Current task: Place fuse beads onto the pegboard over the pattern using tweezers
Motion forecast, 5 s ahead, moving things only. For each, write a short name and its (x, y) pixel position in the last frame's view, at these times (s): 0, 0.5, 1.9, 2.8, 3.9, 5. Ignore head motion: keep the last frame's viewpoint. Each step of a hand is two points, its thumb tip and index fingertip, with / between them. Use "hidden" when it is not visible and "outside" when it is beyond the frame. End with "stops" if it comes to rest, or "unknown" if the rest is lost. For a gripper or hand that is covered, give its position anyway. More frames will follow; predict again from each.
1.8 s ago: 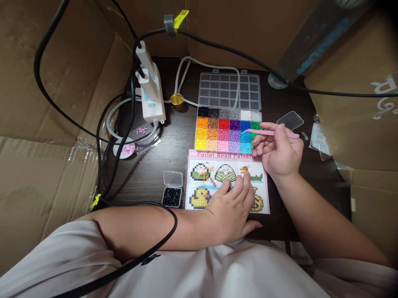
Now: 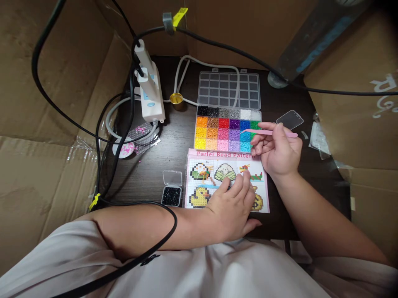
pink tweezers: (269, 132) (269, 133) (268, 133) (280, 128) (229, 133) (222, 124)
right hand: (281, 122)/(260, 126) (280, 122)/(259, 126) (279, 122)/(259, 127) (277, 124)/(272, 120) (218, 131)/(210, 130) (212, 123)/(206, 122)

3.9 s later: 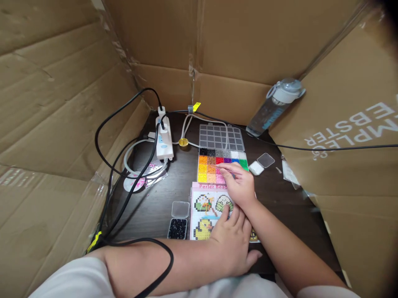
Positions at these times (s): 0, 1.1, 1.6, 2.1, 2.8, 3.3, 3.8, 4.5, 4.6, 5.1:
pink tweezers: (229, 170) (222, 163) (220, 162) (220, 163) (223, 161) (260, 181) (230, 199) (229, 200) (229, 200) (233, 187)
right hand: (221, 168)/(215, 167) (215, 162)/(210, 161) (214, 161)/(210, 160) (213, 160)/(210, 159) (217, 158)/(214, 158) (258, 178)/(257, 176) (227, 199)/(220, 199) (223, 201)/(217, 201) (223, 200)/(216, 200) (228, 186)/(222, 184)

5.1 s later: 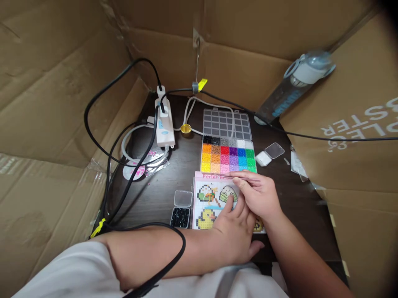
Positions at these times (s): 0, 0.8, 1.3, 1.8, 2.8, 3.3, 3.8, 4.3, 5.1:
pink tweezers: (239, 177) (225, 150) (225, 150) (228, 152) (229, 190) (229, 190) (276, 164) (275, 161) (228, 150)
right hand: (233, 176)/(228, 174) (219, 148)/(215, 147) (218, 149)/(215, 148) (221, 147)/(218, 146) (225, 190)/(218, 191) (225, 190)/(218, 190) (275, 162)/(270, 159) (278, 157)/(274, 157) (221, 148)/(217, 146)

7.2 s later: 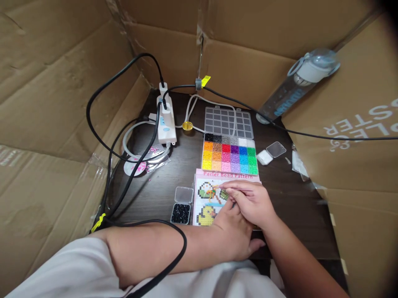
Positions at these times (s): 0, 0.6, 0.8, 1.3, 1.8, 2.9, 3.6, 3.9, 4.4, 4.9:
pink tweezers: (232, 190) (230, 189) (229, 190) (231, 188) (231, 188) (272, 160) (267, 161) (271, 160) (271, 159) (263, 158)
left hand: (266, 245)/(255, 213) (266, 244)/(256, 213) (265, 244)/(255, 213) (266, 243)/(255, 213) (265, 243)/(254, 212) (267, 240)/(254, 202) stops
right hand: (227, 188)/(220, 188) (226, 189)/(218, 189) (226, 189)/(218, 189) (227, 188)/(219, 188) (227, 188)/(221, 187) (274, 157)/(270, 158) (268, 158)/(264, 159) (271, 155)/(267, 157) (271, 155)/(267, 156) (265, 154)/(261, 154)

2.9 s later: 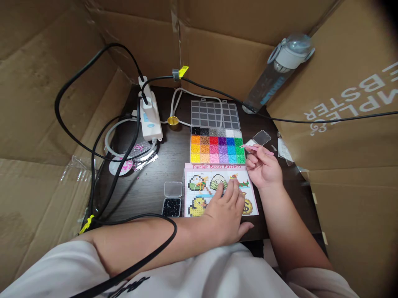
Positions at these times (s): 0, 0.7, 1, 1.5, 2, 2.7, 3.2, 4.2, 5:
pink tweezers: (256, 149) (252, 150) (255, 149) (255, 148) (247, 147) (227, 144) (221, 170) (221, 172) (217, 177)
left hand: (255, 224)/(242, 191) (257, 225)/(243, 191) (258, 223)/(243, 190) (257, 222)/(242, 190) (256, 224)/(242, 190) (254, 226)/(245, 193) (255, 226)/(245, 197) (255, 228)/(246, 198) (255, 228)/(244, 200)
right hand: (257, 146)/(255, 147) (252, 147)/(248, 149) (254, 144)/(251, 146) (255, 144)/(251, 145) (249, 143)/(245, 144) (221, 143)/(216, 143) (216, 170)/(211, 169) (214, 172)/(210, 171) (214, 177)/(208, 178)

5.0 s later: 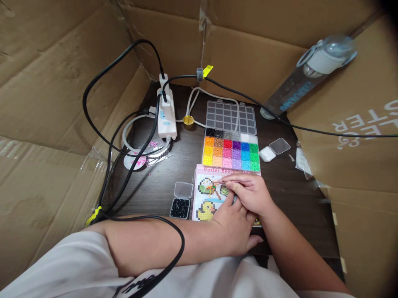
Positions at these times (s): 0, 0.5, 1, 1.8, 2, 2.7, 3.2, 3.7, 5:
right hand: (226, 181)/(220, 182) (225, 183)/(218, 182) (227, 176)/(223, 174) (228, 177)/(223, 175) (225, 181)/(220, 181) (224, 184)/(218, 183) (226, 180)/(221, 178) (226, 176)/(221, 174) (224, 184)/(218, 183)

